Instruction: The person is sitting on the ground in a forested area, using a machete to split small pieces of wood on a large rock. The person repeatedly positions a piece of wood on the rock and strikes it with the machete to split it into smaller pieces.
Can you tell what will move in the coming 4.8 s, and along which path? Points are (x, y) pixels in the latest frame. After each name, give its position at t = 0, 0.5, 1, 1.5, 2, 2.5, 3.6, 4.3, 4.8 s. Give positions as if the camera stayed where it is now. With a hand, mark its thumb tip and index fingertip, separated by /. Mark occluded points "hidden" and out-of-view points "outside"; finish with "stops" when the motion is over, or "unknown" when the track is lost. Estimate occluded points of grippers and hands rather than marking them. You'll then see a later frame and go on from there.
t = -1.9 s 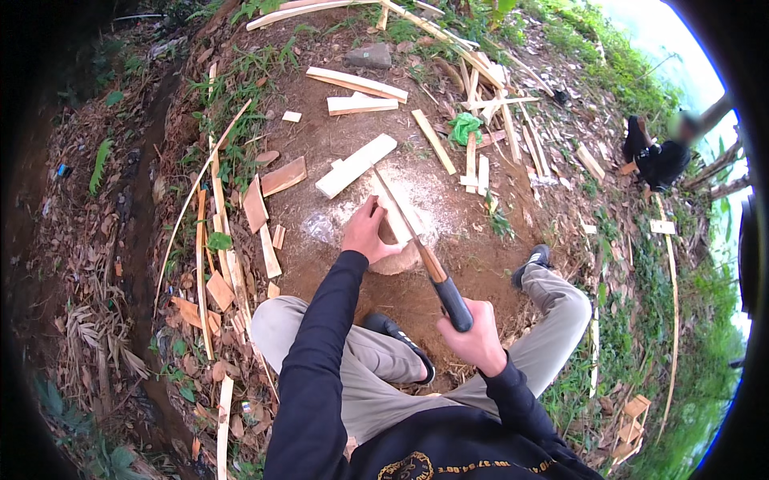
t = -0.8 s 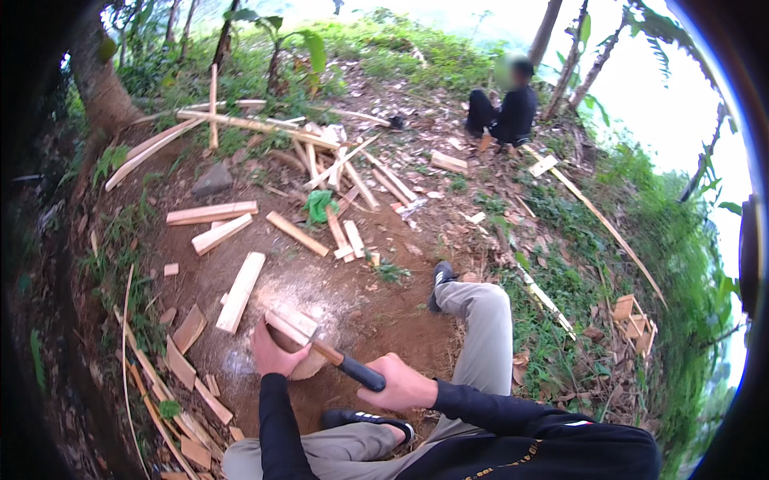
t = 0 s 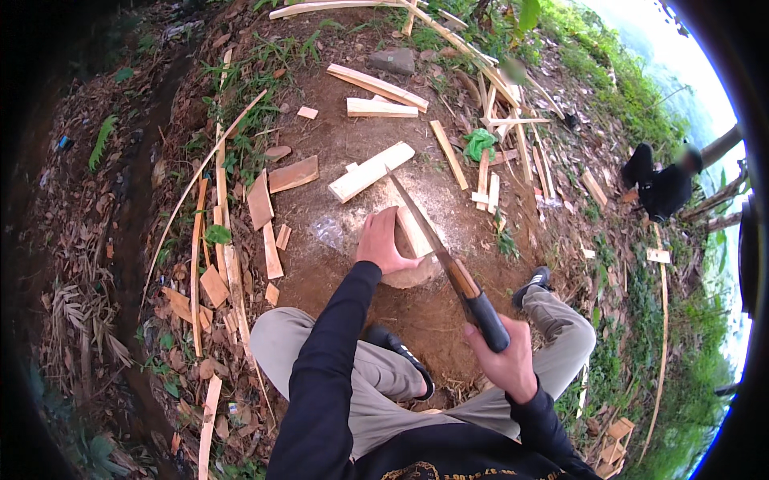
hand saw with black-wrapped wooden handle: (443, 257) (453, 266) (494, 298) (429, 231) (427, 227) (426, 224) (436, 230) (438, 238) (437, 242)
left hand: (417, 259)/(394, 209) (414, 257)/(391, 207) (409, 255)/(389, 208) (416, 257)/(392, 207) (418, 257)/(393, 207) (419, 257)/(392, 207) (413, 262)/(395, 208) (394, 212)/(386, 221) (388, 214)/(379, 220)
right hand: (468, 330)/(482, 342) (482, 328)/(493, 338) (522, 379)/(525, 379) (451, 293)/(458, 300) (453, 287)/(461, 293) (451, 283)/(457, 290) (444, 285)/(452, 289) (439, 284)/(445, 288) (435, 290)/(444, 295)

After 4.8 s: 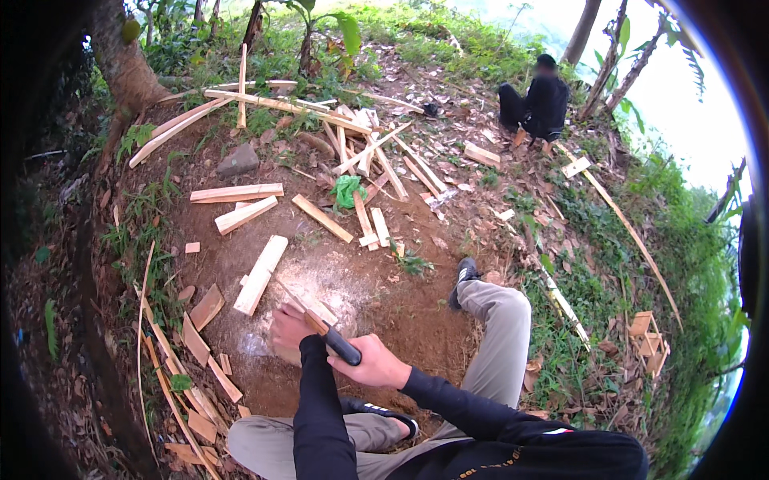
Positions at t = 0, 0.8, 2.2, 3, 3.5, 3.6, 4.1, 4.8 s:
hand saw with black-wrapped wooden handle: (315, 320) (308, 309) (315, 326) (321, 326) (351, 346) (344, 341) (325, 327) (355, 345)
right hand: (333, 361)/(346, 358) (344, 356)/(355, 356) (348, 364)/(361, 361) (359, 367)/(370, 365) (399, 398)/(408, 394) (391, 394)/(402, 389) (365, 375)/(376, 371) (407, 399)/(416, 398)

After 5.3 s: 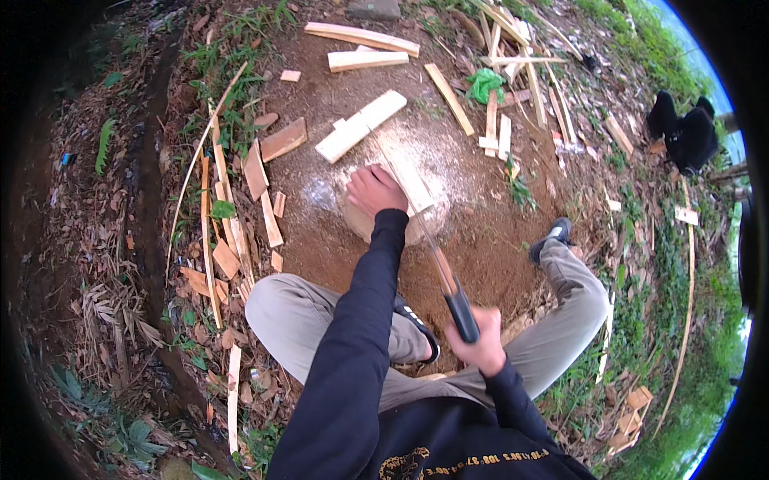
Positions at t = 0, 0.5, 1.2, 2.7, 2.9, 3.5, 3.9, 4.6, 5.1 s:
hand saw with black-wrapped wooden handle: (431, 242) (440, 251) (434, 240) (434, 232) (428, 224) (445, 213) (432, 223) (433, 238) (431, 238)
right hand: (449, 324)/(460, 327) (458, 324)/(464, 322) (448, 315)/(453, 314) (447, 312)/(454, 316) (450, 314)/(458, 318) (464, 312)/(472, 318) (457, 308)/(460, 309) (439, 310)/(454, 319) (443, 313)/(447, 312)

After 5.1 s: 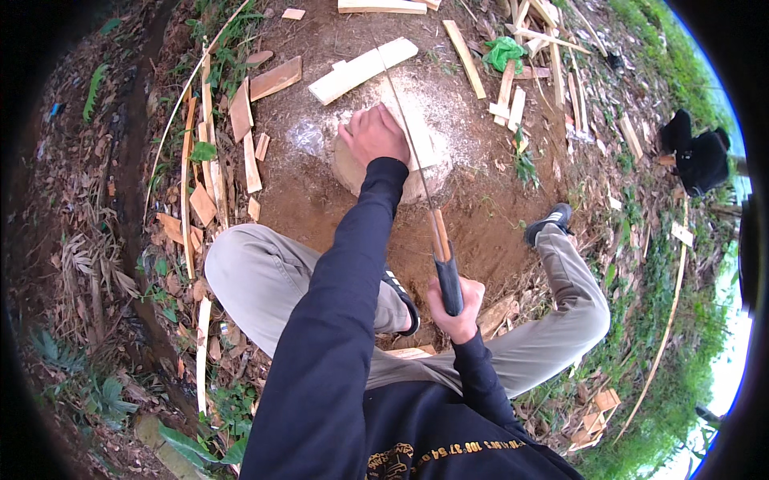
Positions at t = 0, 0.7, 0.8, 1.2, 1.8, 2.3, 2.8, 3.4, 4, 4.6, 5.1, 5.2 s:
hand saw with black-wrapped wooden handle: (429, 199) (435, 213) (430, 189) (425, 179) (428, 195) (435, 212) (430, 197) (437, 192) (430, 209) (426, 186) (433, 198) (434, 199)
left hand: (384, 109)/(384, 114) (384, 109)/(384, 116) (383, 108)/(384, 115) (380, 109)/(380, 117) (384, 107)/(383, 116) (383, 110)/(384, 118) (383, 112)/(385, 116) (382, 112)/(383, 117) (382, 110)/(385, 117) (383, 103)/(375, 106) (196, 187)/(207, 187) (169, 202)/(207, 193)
right hand: (432, 286)/(436, 286) (439, 298)/(444, 301) (438, 287)/(443, 292) (434, 283)/(441, 287) (435, 288)/(446, 295) (433, 296)/(441, 302) (437, 302)/(442, 309) (447, 296)/(450, 299) (432, 299)/(436, 300) (435, 285)/(444, 294) stops

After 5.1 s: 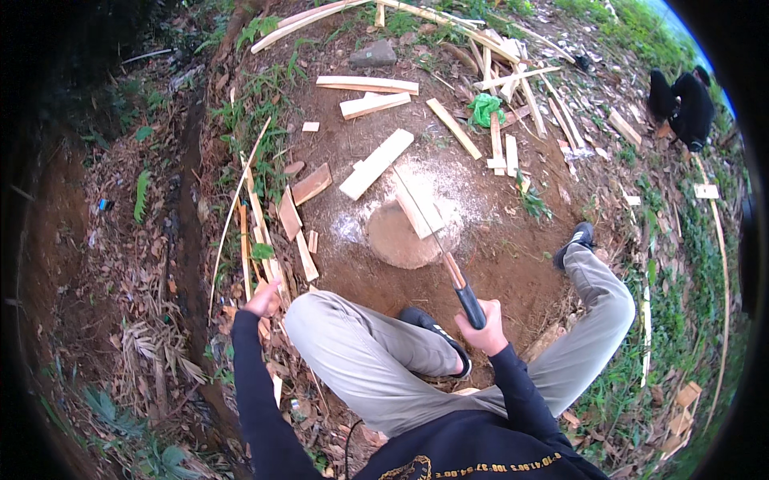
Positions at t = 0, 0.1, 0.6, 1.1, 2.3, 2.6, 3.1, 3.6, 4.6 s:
hand saw with black-wrapped wooden handle: (443, 251) (444, 251) (437, 240) (439, 248) (434, 239) (436, 240) (441, 250) (442, 255) (449, 270)
left hand: (261, 277)/(270, 278) (242, 286)/(273, 279) (332, 226)/(327, 223) (398, 200)/(392, 195) stops
right hand: (458, 315)/(468, 320) (458, 316)/(470, 321) (461, 315)/(471, 320) (459, 317)/(468, 321) (459, 314)/(473, 320) (458, 315)/(470, 321) (461, 325)/(472, 331) (459, 321)/(471, 329) (461, 337)/(470, 342)

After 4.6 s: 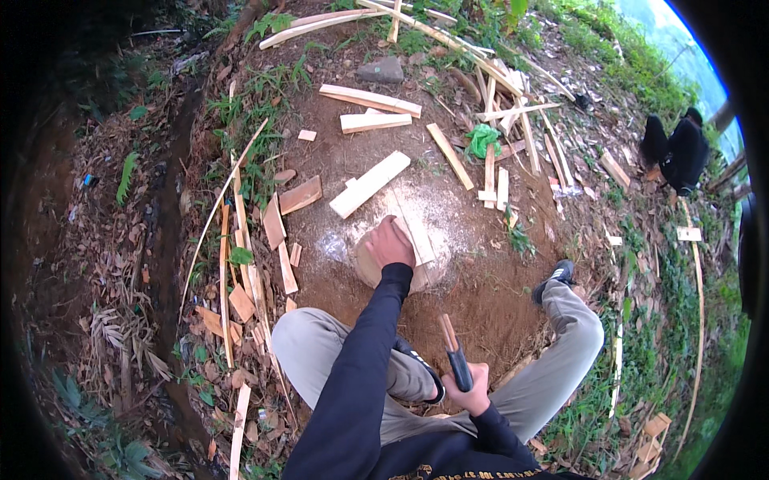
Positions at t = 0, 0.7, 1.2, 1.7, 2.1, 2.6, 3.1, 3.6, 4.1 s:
hand saw with black-wrapped wooden handle: (437, 300) (437, 304) (429, 273) (435, 282) (435, 290) (433, 293) (423, 270) (434, 297) (428, 276)
right hand: (443, 366)/(451, 371) (442, 370)/(452, 378) (437, 351)/(447, 360) (444, 356)/(453, 365) (444, 362)/(452, 371) (439, 370)/(449, 379) (431, 343)/(441, 349) (440, 367)/(449, 373) (440, 358)/(450, 364)

